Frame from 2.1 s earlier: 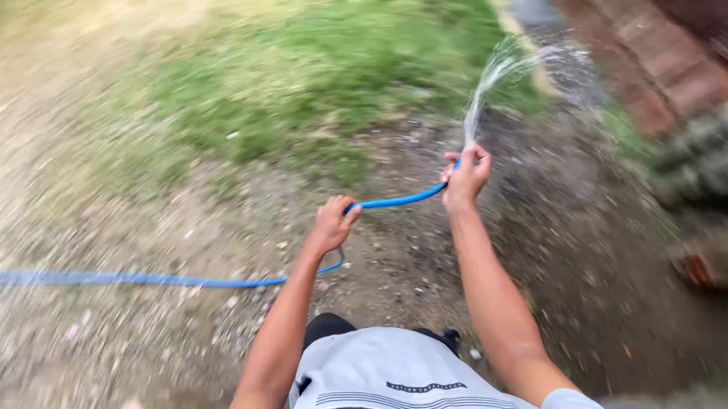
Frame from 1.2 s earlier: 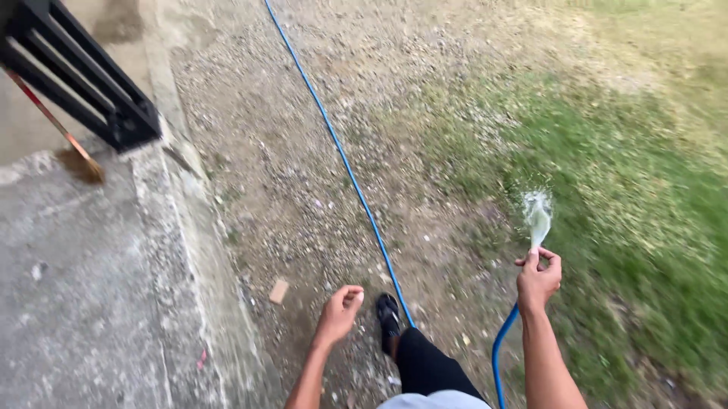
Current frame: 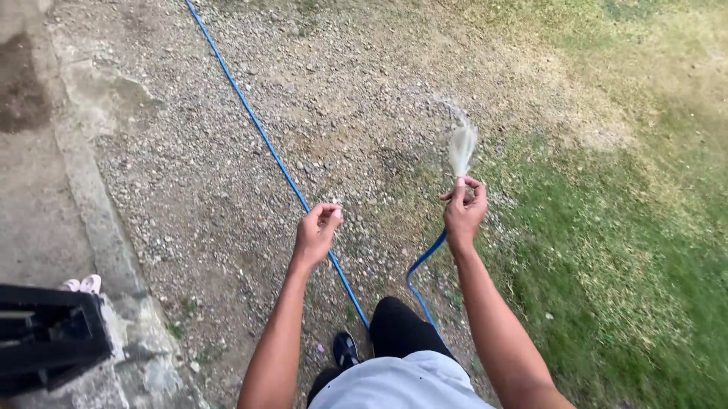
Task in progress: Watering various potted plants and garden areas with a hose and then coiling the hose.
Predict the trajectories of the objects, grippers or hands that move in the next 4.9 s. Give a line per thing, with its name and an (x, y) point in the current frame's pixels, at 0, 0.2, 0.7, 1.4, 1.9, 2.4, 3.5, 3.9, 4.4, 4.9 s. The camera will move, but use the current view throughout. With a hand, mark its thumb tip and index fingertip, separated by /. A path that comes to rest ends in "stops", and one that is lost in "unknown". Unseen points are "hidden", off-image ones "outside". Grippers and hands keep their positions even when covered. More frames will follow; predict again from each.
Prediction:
blue garden hose: (419, 264) (402, 197) (396, 69) outside outside outside outside outside outside outside
left hand: (338, 213)/(338, 210) (315, 167)/(317, 167) (275, 77)/(277, 81) outside outside outside outside outside outside outside
right hand: (460, 180)/(460, 180) (454, 116)/(456, 116) outside outside outside outside outside outside outside outside

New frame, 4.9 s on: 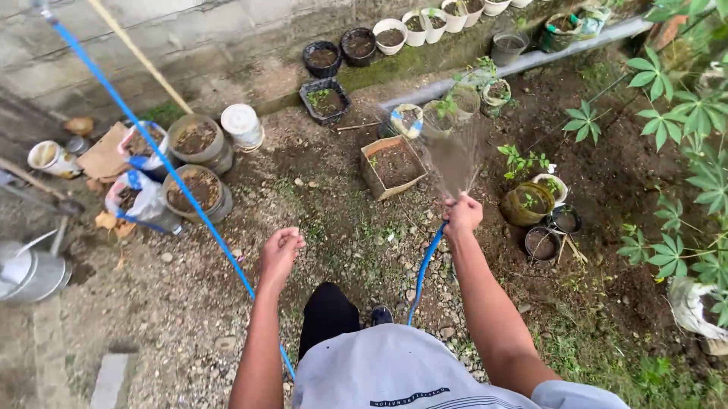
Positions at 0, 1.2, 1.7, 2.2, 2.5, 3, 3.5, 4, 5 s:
blue garden hose: (422, 270) (369, 117) (393, 105) (404, 104) (406, 101) (376, 125) (329, 119) (325, 137) (331, 185)
left hand: (295, 232)/(298, 230) (277, 52)/(281, 57) (311, 49)/(314, 55) (337, 44)/(340, 51) (334, 44)/(337, 51) (310, 47)/(315, 54) (285, 57)/(290, 64) (282, 69)/(288, 76) (300, 80)/(303, 88)
right hand: (460, 192)/(461, 196) (416, 19)/(411, 24) (443, 27)/(442, 35) (455, 31)/(458, 37) (480, 14)/(482, 23) (448, 75)/(443, 82) (408, 48)/(410, 55) (393, 97)/(393, 104) (400, 188)/(399, 193)

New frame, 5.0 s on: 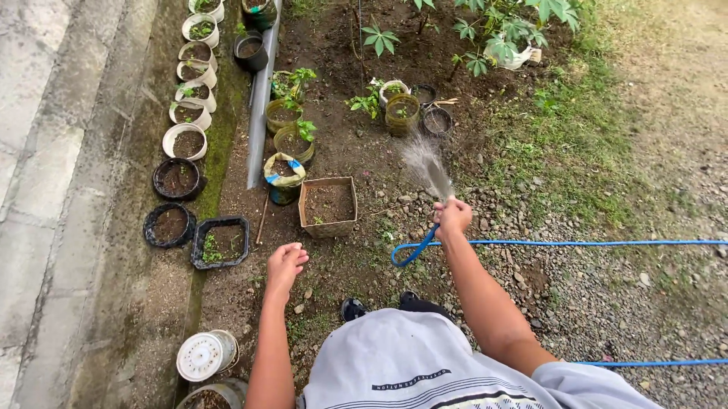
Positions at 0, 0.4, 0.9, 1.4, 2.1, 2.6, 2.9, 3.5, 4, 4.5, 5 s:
blue garden hose: (407, 260) (421, 258) (423, 251) (407, 242) (397, 244) (392, 243) (384, 236) (348, 180) (309, 137) (291, 131) (264, 133)
left hand: (299, 245)/(301, 246) (310, 235)/(312, 235) (319, 231)/(321, 231) (292, 248)/(295, 248) (282, 240)/(287, 241) (276, 237)/(281, 236) (266, 232)/(271, 233) (214, 138)/(212, 135) (172, 105)/(172, 102) (109, 78)/(113, 74) (98, 79)/(105, 77)
right hand: (447, 195)/(448, 198) (459, 193)/(461, 195) (422, 176)/(424, 176) (391, 155)/(394, 158) (381, 147)/(383, 148) (373, 146)/(374, 148) (363, 140)/(365, 141) (339, 92)/(343, 96) (303, 60)/(308, 67) (216, 10)/(224, 17) (197, 20)/(206, 24)

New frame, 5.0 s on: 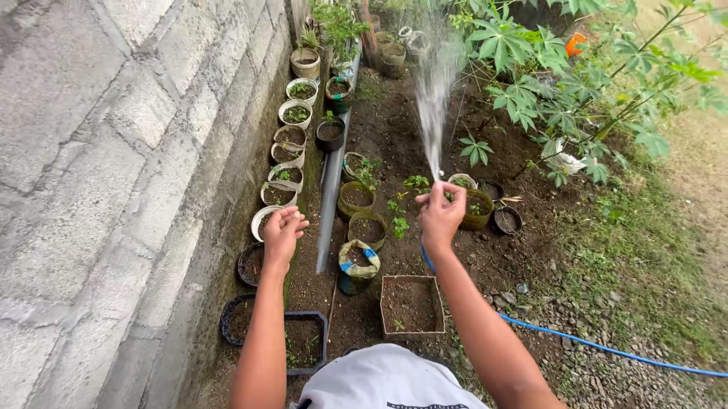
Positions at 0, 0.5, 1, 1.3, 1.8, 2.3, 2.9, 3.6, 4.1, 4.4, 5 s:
blue garden hose: (523, 325) (533, 329) (523, 304) (529, 319) (529, 320) (527, 323) (519, 320) (520, 325) (509, 307) (508, 310) (518, 326)
left hand: (296, 214)/(297, 208) (294, 214)/(295, 209) (286, 216)/(287, 212) (286, 216)/(288, 212) (288, 217)/(290, 213) (297, 220)/(299, 217) (302, 224)/(304, 220) (306, 225)/(307, 222) (308, 224)/(310, 221) (308, 224)/(310, 221) (315, 226)/(317, 224)
right hand: (441, 183)/(442, 185) (420, 146)/(422, 150) (413, 122)/(417, 127) (413, 124)/(417, 128) (414, 130)/(418, 133) (420, 162)/(422, 164) (414, 171)/(416, 173) (414, 173)/(416, 174) (416, 175)/(418, 176) (417, 174)/(419, 175) (432, 191)/(433, 193)

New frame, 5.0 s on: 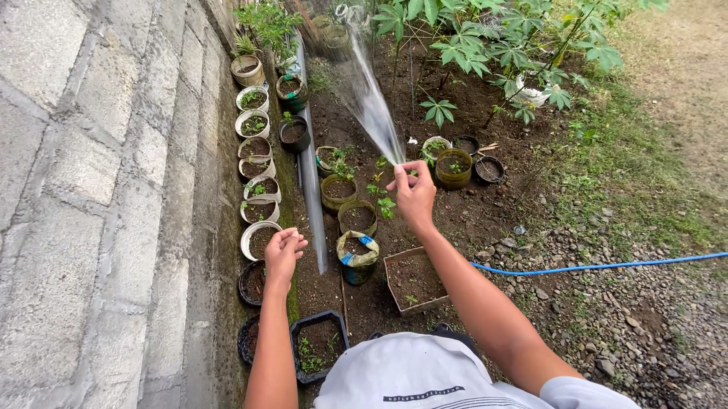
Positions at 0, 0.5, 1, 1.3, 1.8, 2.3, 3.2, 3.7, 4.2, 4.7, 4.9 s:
blue garden hose: (512, 273) (519, 277) (443, 263) (464, 273) (523, 268) (651, 247) (717, 301) outside outside outside outside
left hand: (295, 233)/(297, 230) (304, 233)/(306, 229) (308, 234)/(310, 232) (334, 234)/(335, 233) (392, 230)/(390, 230) (486, 239)/(478, 239) (519, 280)/(510, 277) (555, 259)/(545, 255) (649, 241)/(634, 238) (663, 240)/(650, 238) (659, 243)/(644, 238)
right hand: (396, 166)/(399, 168) (424, 166)/(426, 169) (442, 182)/(444, 183) (468, 205)/(470, 207) (572, 203)/(573, 208) (681, 146)/(677, 148) outside outside outside outside outside

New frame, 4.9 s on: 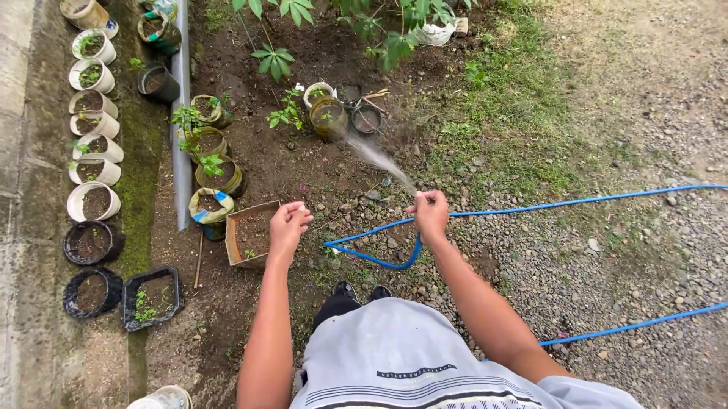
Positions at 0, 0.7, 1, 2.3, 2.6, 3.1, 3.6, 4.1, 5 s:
blue garden hose: (403, 266) (366, 267) (365, 231) (422, 171) (416, 177) (434, 173) (424, 210) (395, 263) (323, 256)
left hand: (302, 208)/(303, 203) (262, 213)/(265, 209) (251, 205)/(255, 202) (350, 183)/(347, 182) (357, 183)/(353, 181) (355, 195)/(352, 194) (335, 238)/(333, 234) (318, 285)/(317, 278) (363, 275)/(369, 285)
right hand: (418, 192)/(421, 195) (411, 187)/(416, 189) (438, 158)/(442, 163) (455, 64)/(456, 69) (473, 80)/(473, 83) (555, 80)/(555, 85) (459, 174)/(462, 175) (401, 208)/(401, 221) (364, 227)/(358, 228)

